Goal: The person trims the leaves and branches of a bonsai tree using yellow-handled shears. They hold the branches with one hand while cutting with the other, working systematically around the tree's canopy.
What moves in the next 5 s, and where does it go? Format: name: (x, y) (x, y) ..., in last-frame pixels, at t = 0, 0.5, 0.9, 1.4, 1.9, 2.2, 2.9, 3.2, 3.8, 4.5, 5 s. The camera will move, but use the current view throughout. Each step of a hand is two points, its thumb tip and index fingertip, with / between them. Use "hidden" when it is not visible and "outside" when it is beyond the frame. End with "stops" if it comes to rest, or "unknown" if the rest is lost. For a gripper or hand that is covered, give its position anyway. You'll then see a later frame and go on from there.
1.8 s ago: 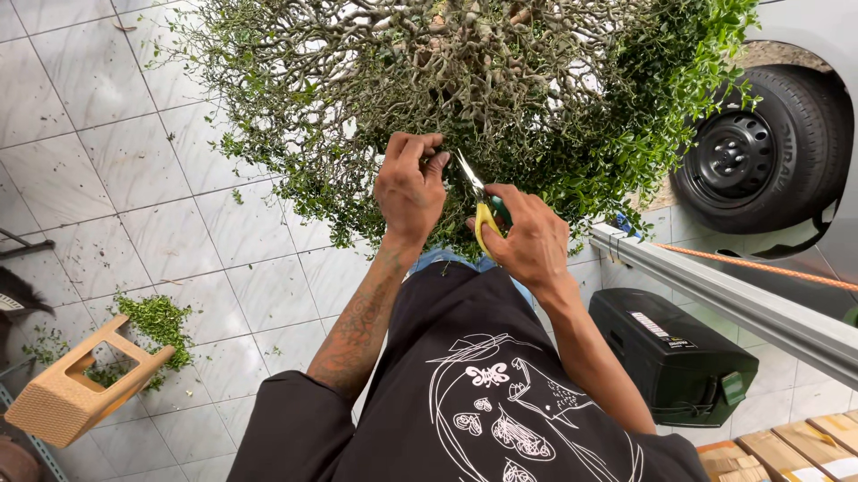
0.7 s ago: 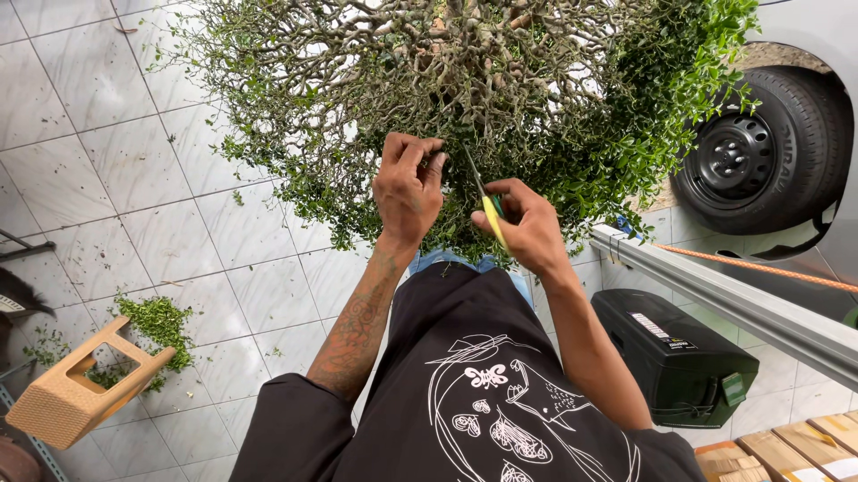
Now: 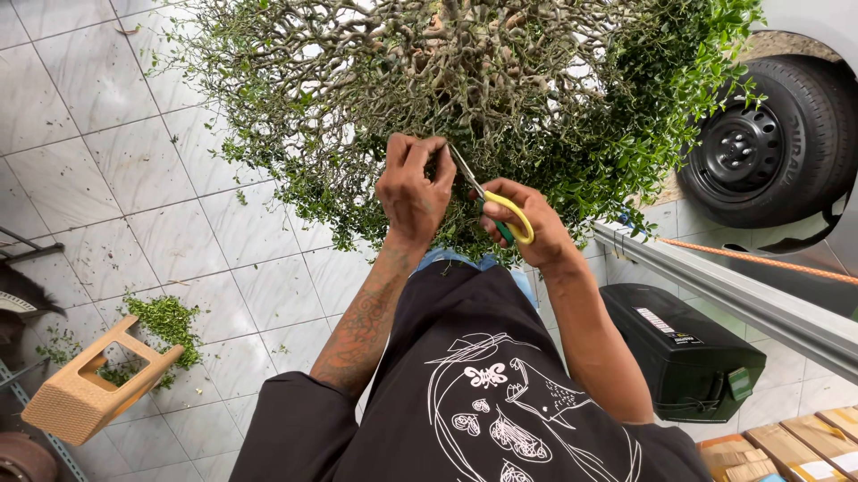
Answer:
yellow and green handled shears: (485, 199) (486, 196) (489, 205) (489, 199) (483, 198) (487, 200) (476, 204) (486, 205) (489, 211) (465, 216) (460, 203)
left hand: (439, 148)/(441, 149) (434, 147)/(434, 147) (437, 159)/(439, 146) (425, 154)/(427, 157) (424, 159)/(423, 162) (421, 158)/(422, 159) (420, 161)/(424, 161) (435, 162)/(434, 155) (432, 156)/(435, 162) (429, 160)/(424, 161) (422, 164)/(423, 166)
right hand: (484, 206)/(476, 196) (486, 206)/(477, 193) (490, 213)/(476, 200) (504, 189)/(474, 196) (498, 176)/(472, 205) (507, 189)/(469, 196) (485, 196)/(464, 201) (508, 197)/(475, 202) (508, 206)/(478, 208) (461, 236)/(470, 205) (466, 218)/(464, 193)

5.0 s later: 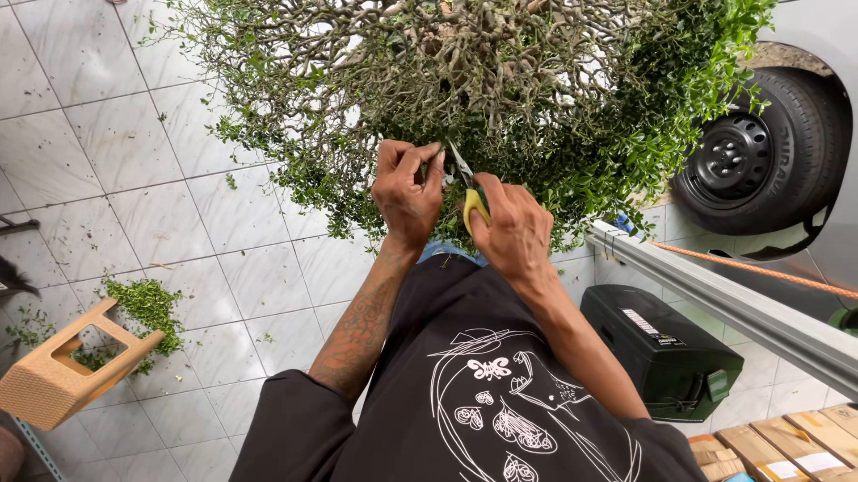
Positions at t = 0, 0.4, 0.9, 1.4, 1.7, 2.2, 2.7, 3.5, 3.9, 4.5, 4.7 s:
yellow and green handled shears: (472, 191) (488, 215) (495, 196) (490, 179) (495, 175) (493, 171) (500, 157) (501, 155) (511, 164) (497, 152) (490, 149)
left hand: (436, 149)/(437, 151) (442, 162)/(442, 167) (452, 161)/(447, 162) (457, 146)/(455, 145) (457, 146)/(455, 145) (463, 143)/(449, 137) (462, 141)/(449, 138) (449, 141)/(447, 140) (446, 140)/(445, 138) (441, 140)/(452, 134) (439, 139)/(449, 134)
right hand: (477, 208)/(476, 182) (476, 235)/(492, 198) (490, 212)/(507, 185) (482, 191)/(505, 165) (492, 188)/(504, 168) (495, 189)/(509, 157) (517, 166)/(512, 147) (508, 176)/(513, 153) (520, 188)/(524, 158) (498, 163)/(504, 145) (485, 167)/(502, 146)

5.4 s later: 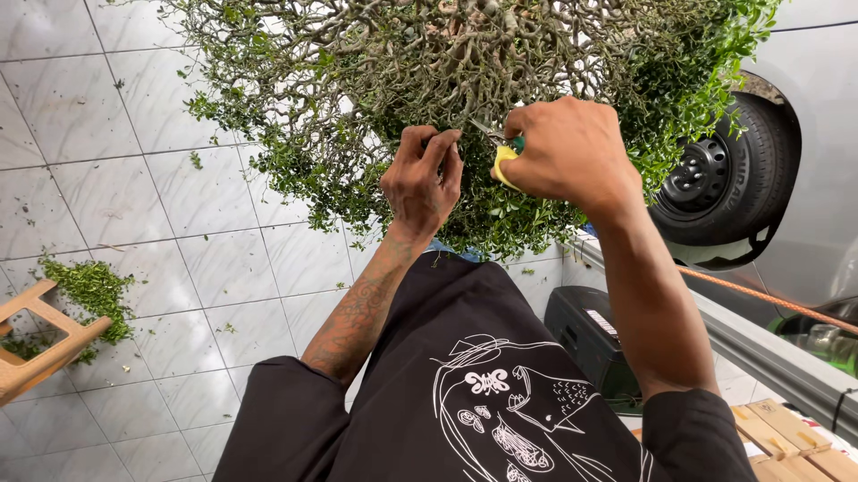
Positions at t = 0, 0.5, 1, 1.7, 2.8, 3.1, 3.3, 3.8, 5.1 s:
yellow and green handled shears: (504, 146) (504, 146) (508, 140) (509, 141) (510, 202) (506, 198) (502, 195) (495, 191) (506, 194)
left hand: (448, 142)/(459, 139) (447, 141)/(457, 137) (445, 141)/(456, 138) (446, 139)/(454, 134) (471, 133)/(472, 126) (467, 128)/(467, 133) stops
right hand: (499, 156)/(510, 137) (502, 160)/(510, 140) (498, 154)/(504, 134) (495, 165)/(508, 141) (507, 221)/(514, 196) (492, 208)/(496, 190) (489, 204)/(497, 187) (484, 198)/(492, 182) (510, 194)/(486, 191)

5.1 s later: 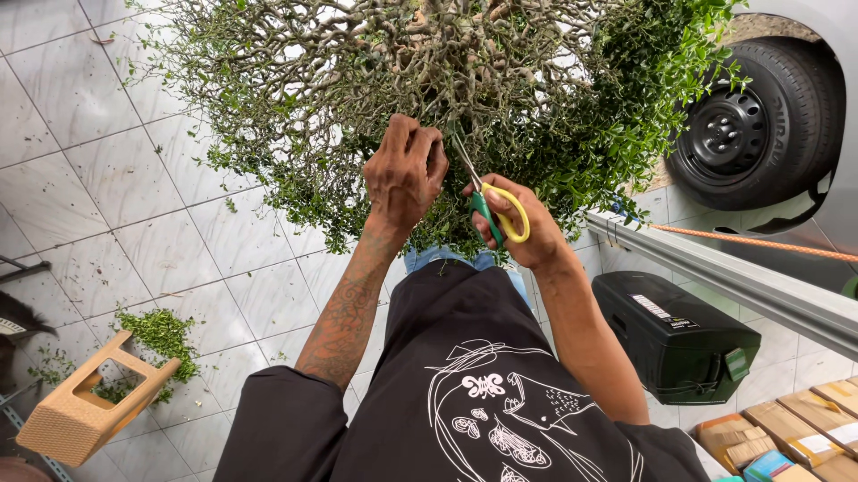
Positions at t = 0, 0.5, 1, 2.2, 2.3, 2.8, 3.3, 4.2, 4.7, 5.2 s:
yellow and green handled shears: (484, 191) (479, 188) (480, 186) (477, 197) (473, 191) (468, 181) (470, 179) (468, 183) (477, 205) (479, 208)
right hand: (486, 191)/(466, 191) (492, 181)/(469, 185) (499, 176)/(468, 183) (477, 200)/(464, 199) (478, 187)/(460, 195) (476, 170)/(454, 178) (481, 165)/(454, 172) (480, 173)/(457, 179) (473, 212)/(467, 207) (474, 213)/(466, 212)

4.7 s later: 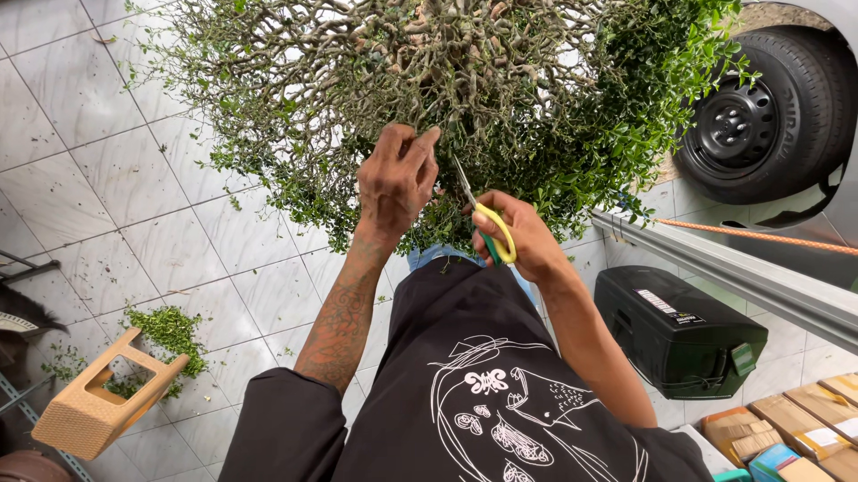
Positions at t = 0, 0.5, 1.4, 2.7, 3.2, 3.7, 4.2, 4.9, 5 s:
yellow and green handled shears: (479, 209) (481, 212) (483, 221) (480, 210) (461, 220) stops
left hand: (425, 146)/(435, 136) (435, 136)/(436, 137) (434, 140)/(438, 133) (425, 160)/(419, 155) (415, 159)/(416, 159) (412, 164)/(415, 167) (411, 165)/(415, 166) stops
right hand: (475, 216)/(468, 210) (475, 217)/(468, 215) (470, 230)/(473, 221) (482, 228)/(489, 192) (450, 238)/(457, 211) (452, 214)/(443, 212) (451, 219)/(446, 216) (463, 213)/(449, 216) (461, 212)/(449, 216)

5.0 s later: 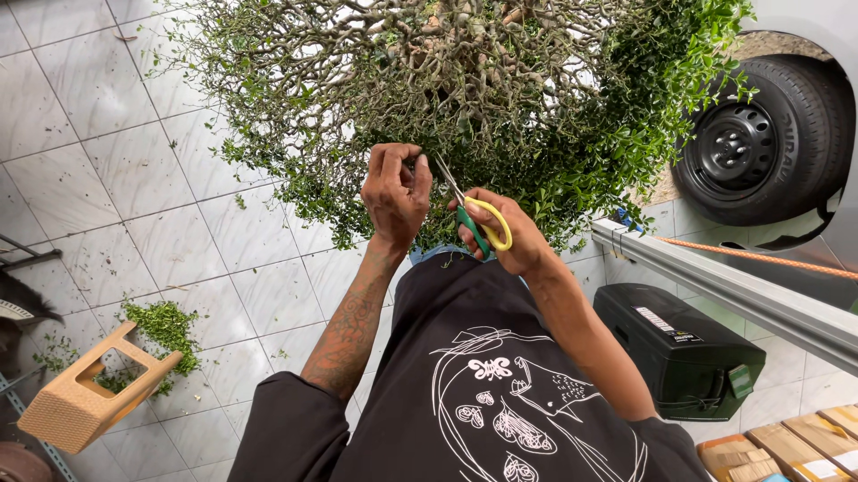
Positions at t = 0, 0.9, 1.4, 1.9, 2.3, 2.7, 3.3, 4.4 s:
yellow and green handled shears: (465, 204) (467, 204) (461, 200) (487, 213) (476, 199) (476, 199) (467, 193) (487, 197)
left hand: (417, 156)/(417, 156) (417, 156)/(418, 158) (418, 158)/(418, 159) (437, 155)/(428, 152) (438, 155)/(431, 145) (427, 158)/(424, 160) (428, 160)/(427, 163) (434, 156)/(436, 148)
right hand: (466, 201)/(454, 206) (470, 201)/(455, 207) (464, 211)/(451, 205) (488, 222)/(473, 210) (472, 221)/(483, 188) (477, 213)/(487, 183) (468, 209)/(479, 177) (476, 213)/(492, 187)

